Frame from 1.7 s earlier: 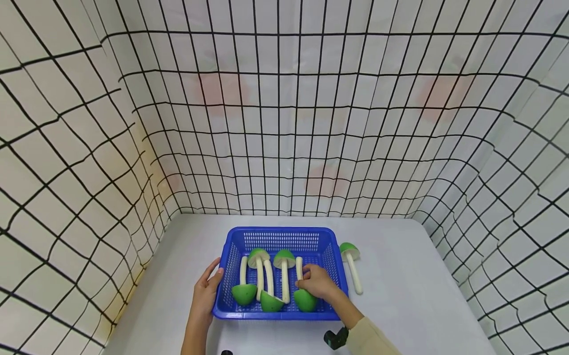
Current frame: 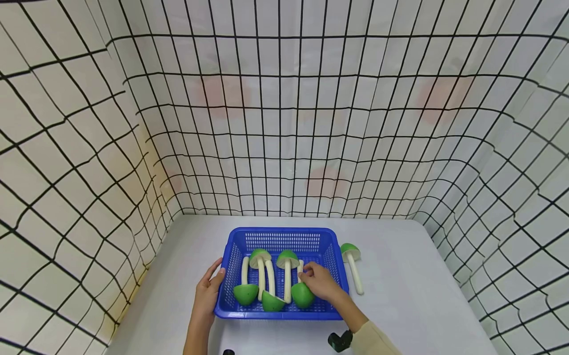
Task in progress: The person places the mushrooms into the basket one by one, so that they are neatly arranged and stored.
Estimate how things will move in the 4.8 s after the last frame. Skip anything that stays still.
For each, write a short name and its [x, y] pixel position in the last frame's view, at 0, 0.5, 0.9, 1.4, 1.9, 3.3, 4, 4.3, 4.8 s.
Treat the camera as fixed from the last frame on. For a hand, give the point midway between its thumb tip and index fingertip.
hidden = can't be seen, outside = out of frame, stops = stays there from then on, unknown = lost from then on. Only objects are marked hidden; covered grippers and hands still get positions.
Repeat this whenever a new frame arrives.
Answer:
right hand: [304, 270] [309, 264] [319, 259] [330, 257] [343, 255] [366, 266] [365, 274] [362, 277] [359, 277]

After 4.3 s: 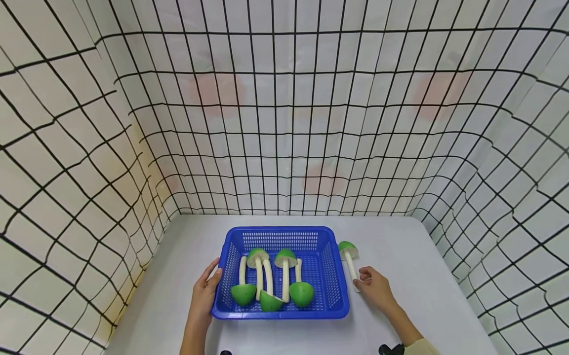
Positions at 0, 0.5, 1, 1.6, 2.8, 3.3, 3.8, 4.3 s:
green-capped toy mushroom: [350, 261] [351, 261] [351, 261] [360, 259] [356, 245] [349, 244] [332, 249] [328, 250]
right hand: [360, 276] [358, 275] [357, 277] [364, 274] [359, 262] [352, 260] [336, 261] [331, 263]

